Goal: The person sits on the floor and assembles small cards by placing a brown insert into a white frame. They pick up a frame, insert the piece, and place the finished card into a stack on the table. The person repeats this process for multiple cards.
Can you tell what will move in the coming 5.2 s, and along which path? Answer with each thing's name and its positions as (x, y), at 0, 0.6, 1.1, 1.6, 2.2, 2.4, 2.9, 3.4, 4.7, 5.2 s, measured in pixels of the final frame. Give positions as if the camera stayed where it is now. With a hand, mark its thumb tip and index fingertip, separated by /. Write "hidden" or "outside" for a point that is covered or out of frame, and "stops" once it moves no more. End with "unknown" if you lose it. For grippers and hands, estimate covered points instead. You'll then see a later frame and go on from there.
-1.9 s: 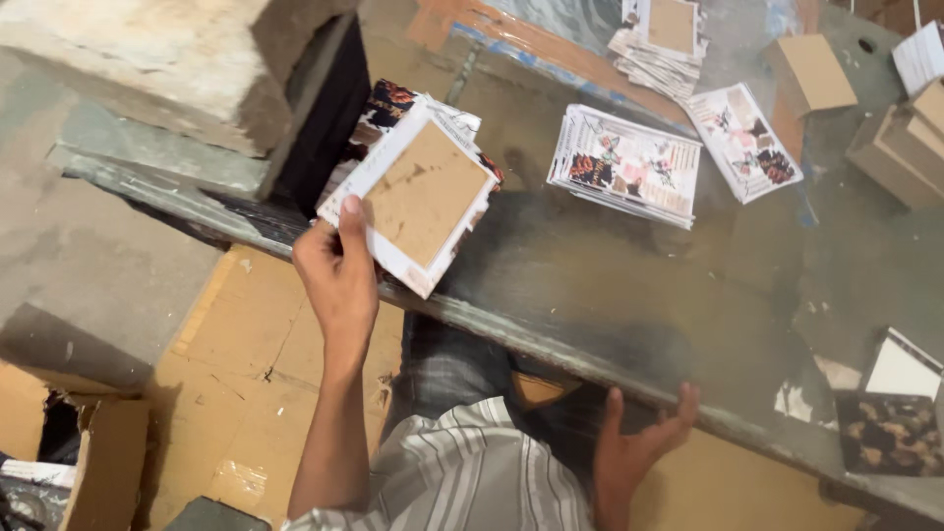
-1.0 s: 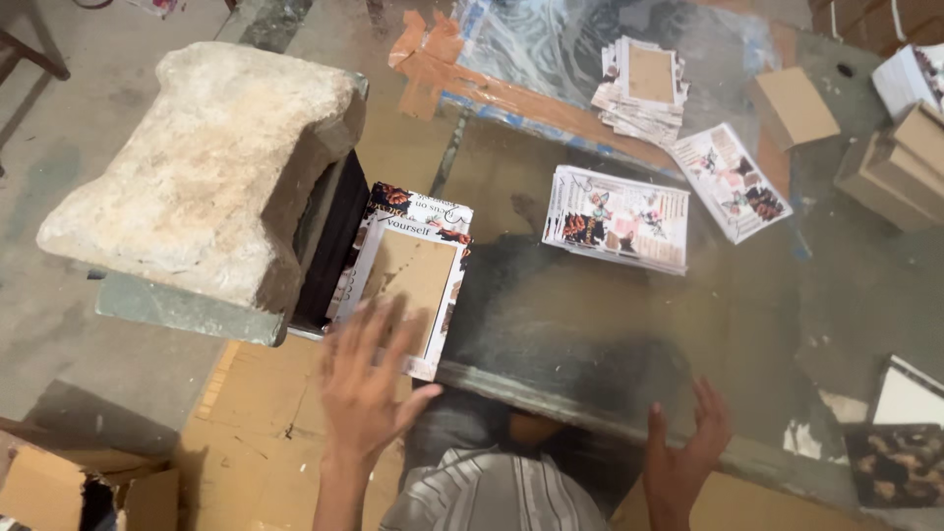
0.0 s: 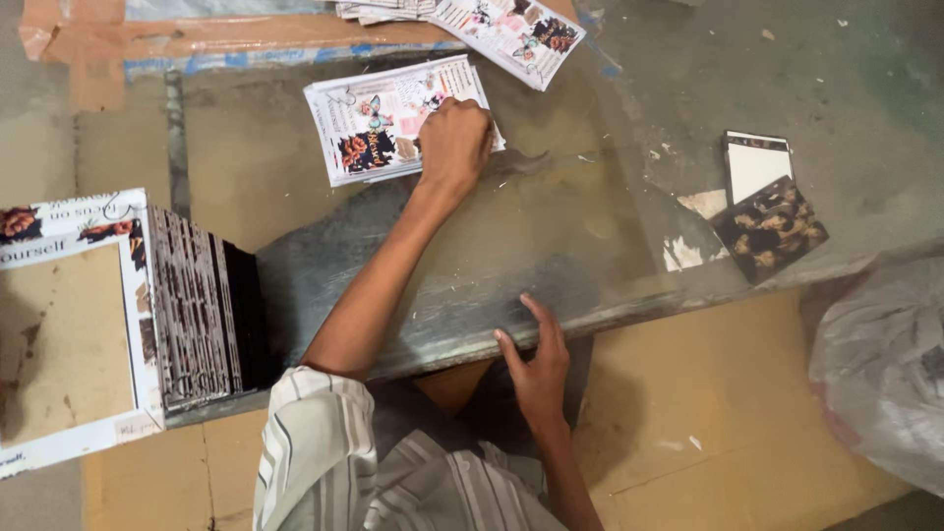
floral paper-covered cardboard card: (406, 118) (451, 245) (498, 320) (631, 348) (564, 335) (501, 359) (456, 335) (463, 317) (458, 295) (449, 365)
floral paper-covered cardboard card: hidden (478, 324) (478, 324) (471, 287) (330, 124) (359, 167) stops
left hand: (482, 131)/(481, 131) (351, 165)/(359, 170) (361, 206)/(363, 190) (486, 210)/(482, 211) (345, 182)/(301, 146) (425, 255)/(407, 177) (421, 315)/(455, 295) (402, 302)/(434, 273) (441, 261)/(409, 285) (394, 309)/(386, 223)
right hand: (500, 332)/(527, 300) (465, 296)/(506, 224) (530, 354)/(536, 310) (637, 405)/(653, 369) (597, 367)/(609, 318) (556, 368)/(550, 348) (503, 311)/(493, 285) (502, 278)/(491, 262) (455, 327)/(531, 232) (507, 366)/(508, 362)

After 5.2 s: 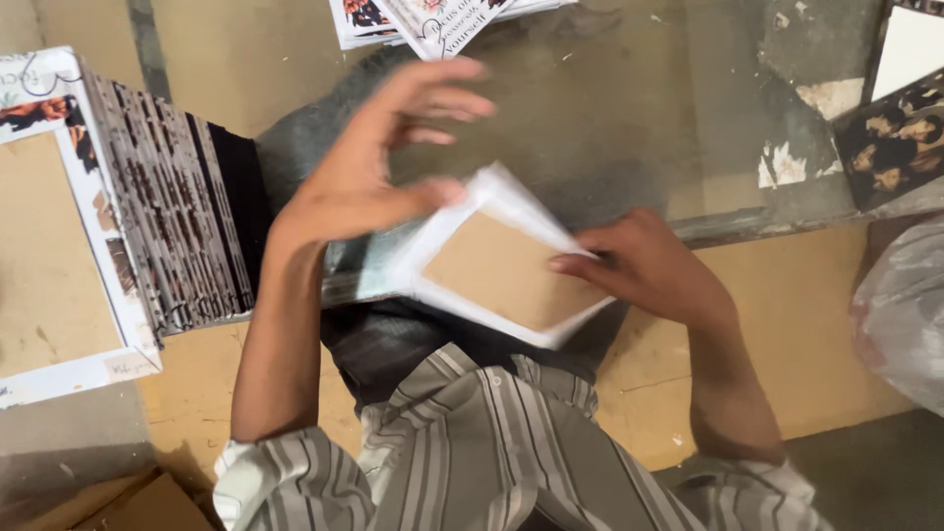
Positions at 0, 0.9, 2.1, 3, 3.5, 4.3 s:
floral paper-covered cardboard card: (506, 263) (509, 195) (520, 204) (522, 230) (510, 262) (509, 256)
left hand: (465, 199)/(464, 77) (474, 195)/(496, 149) (487, 151)/(511, 154) (500, 164)/(507, 156) (477, 199)/(483, 143) (549, 139)/(572, 116)
right hand: (574, 272)/(573, 267) (548, 182)/(527, 147) (594, 176)/(563, 189) (570, 165)/(561, 160) (552, 196)/(549, 183) (517, 239)/(546, 176)

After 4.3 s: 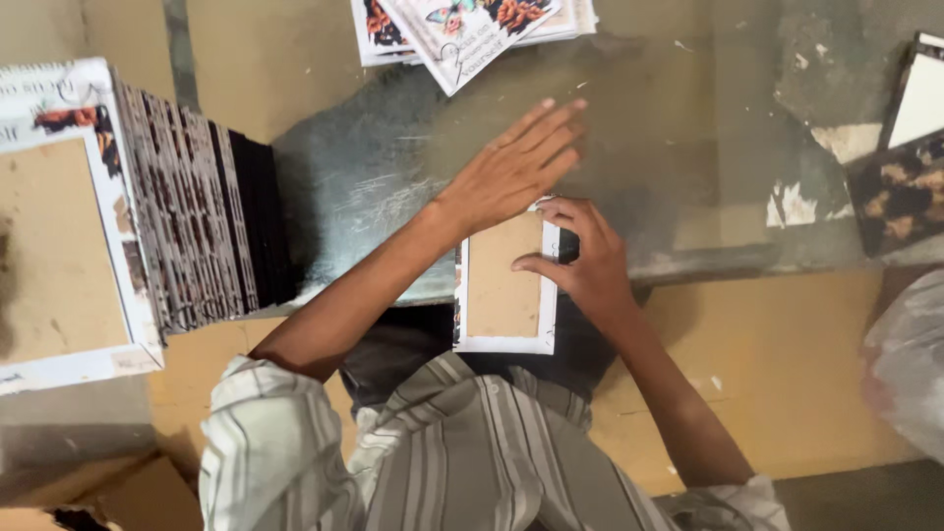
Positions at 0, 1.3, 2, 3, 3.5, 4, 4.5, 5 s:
floral paper-covered cardboard card: (506, 277) (599, 239) (538, 243) (521, 252) (510, 245) (506, 260) (505, 255) (505, 221)
left hand: (550, 167)/(572, 146) (505, 270)/(523, 238) (497, 176)/(514, 188) (502, 230)/(513, 172) (496, 162)/(506, 147) (560, 133)/(566, 87) (593, 141)/(581, 107) (521, 144)/(493, 96)
right hand: (514, 261)/(545, 202) (597, 243)/(623, 199) (612, 186)/(577, 203) (545, 213)/(551, 200) (524, 247)/(527, 191) (519, 250)/(571, 201) (510, 277)/(607, 187) (523, 274)/(599, 165)

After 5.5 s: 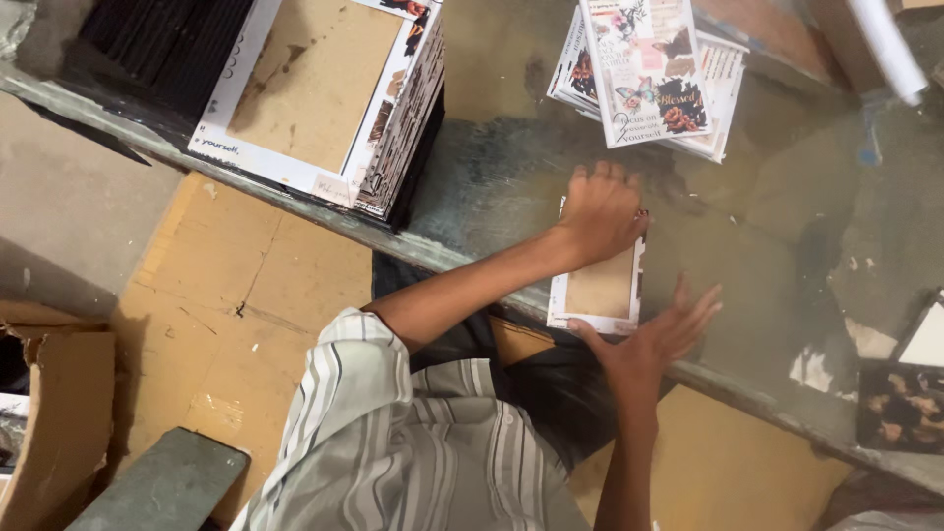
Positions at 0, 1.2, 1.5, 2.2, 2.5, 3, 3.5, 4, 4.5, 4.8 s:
floral paper-covered cardboard card: (600, 268) (331, 101) stops
floral paper-covered cardboard card: (645, 62) (645, 62) (662, 47) (626, 291) (598, 310) (615, 286) (614, 275) (656, 287) (645, 304) (640, 298)
left hand: (643, 219)/(621, 200) (587, 192)/(607, 137) (610, 107)/(656, 87) (588, 224)/(585, 186) (574, 292)/(642, 272) (591, 260)/(624, 236) (541, 222)/(558, 197) (611, 288)/(614, 281) (605, 265)/(657, 264) (615, 268)/(653, 245)
right hand: (569, 322)/(687, 275) (591, 318)/(673, 308) (586, 322)/(662, 309) (633, 360)/(631, 352) (640, 325)/(643, 300) (652, 293)/(648, 267) (666, 313)/(736, 278) (639, 334)/(639, 312) (673, 313)/(689, 290) (654, 300)/(670, 273)

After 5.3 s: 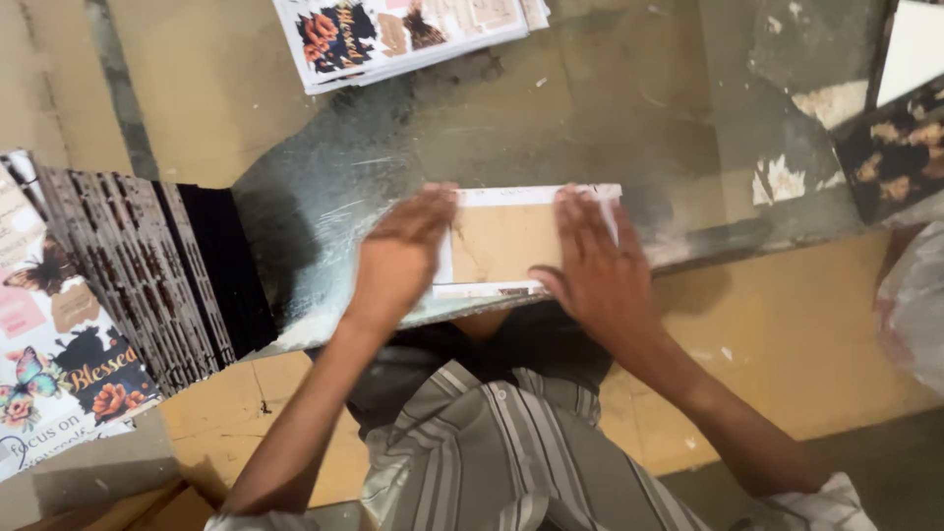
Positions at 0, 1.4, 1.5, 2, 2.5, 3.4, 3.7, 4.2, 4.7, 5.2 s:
floral paper-covered cardboard card: (524, 242) (538, 258) (535, 260) (528, 263) (508, 280) (504, 281) (502, 293) (488, 274) (553, 223) (542, 227)
left hand: (431, 231)/(452, 201) (508, 193)/(530, 203) (502, 191)/(522, 200) (510, 198)/(518, 201) (488, 224)/(489, 157) (556, 145)/(575, 118) (575, 144)/(589, 108) (560, 150)/(547, 114) (491, 207)/(489, 176) (487, 225)/(505, 230)
right hand: (531, 270)/(567, 197) (632, 186)/(606, 199) (625, 194)/(598, 204) (593, 203)/(583, 202) (548, 205)/(543, 194) (527, 267)/(538, 229) (524, 271)/(574, 238) (495, 291)/(583, 204) (556, 265)/(679, 196) (602, 219)/(610, 179)

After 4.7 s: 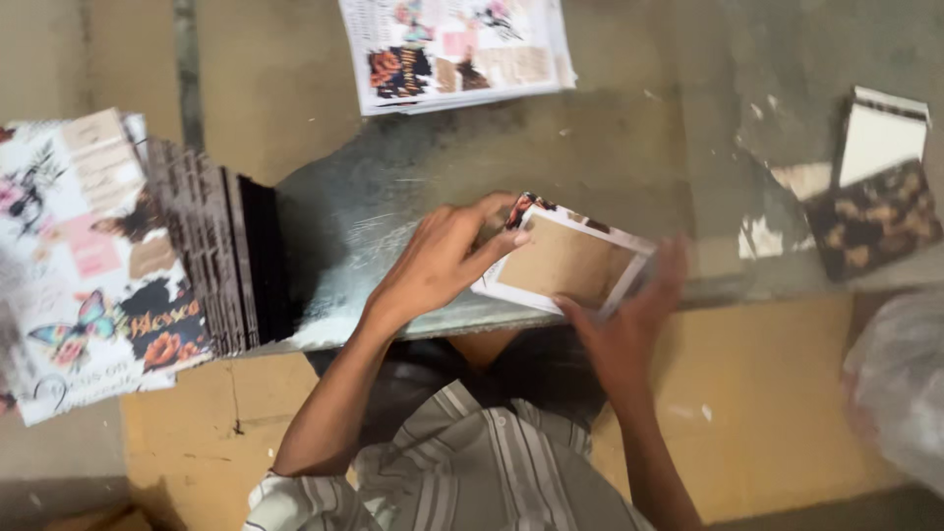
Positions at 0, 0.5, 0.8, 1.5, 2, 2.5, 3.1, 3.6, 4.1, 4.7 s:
floral paper-covered cardboard card: (565, 261) (554, 264) (554, 283) (551, 298) (522, 311) (517, 314) (513, 324) (504, 321) (526, 306) (136, 259)
left hand: (515, 239)/(513, 213) (509, 254)/(521, 263) (505, 235)/(533, 253) (511, 261)/(521, 244) (509, 283)/(525, 239) (509, 276)/(514, 262) (574, 219)/(581, 182) (588, 212)/(598, 181) (543, 237)/(517, 201) (131, 393)/(139, 379)
right hand: (561, 302)/(674, 249) (605, 263)/(614, 229) (630, 247)/(596, 237) (599, 258)/(590, 245) (556, 264)/(566, 246) (525, 307)/(529, 256) (525, 313)/(561, 267) (512, 324)/(597, 243) (528, 332)/(606, 229) (575, 275)/(659, 227)

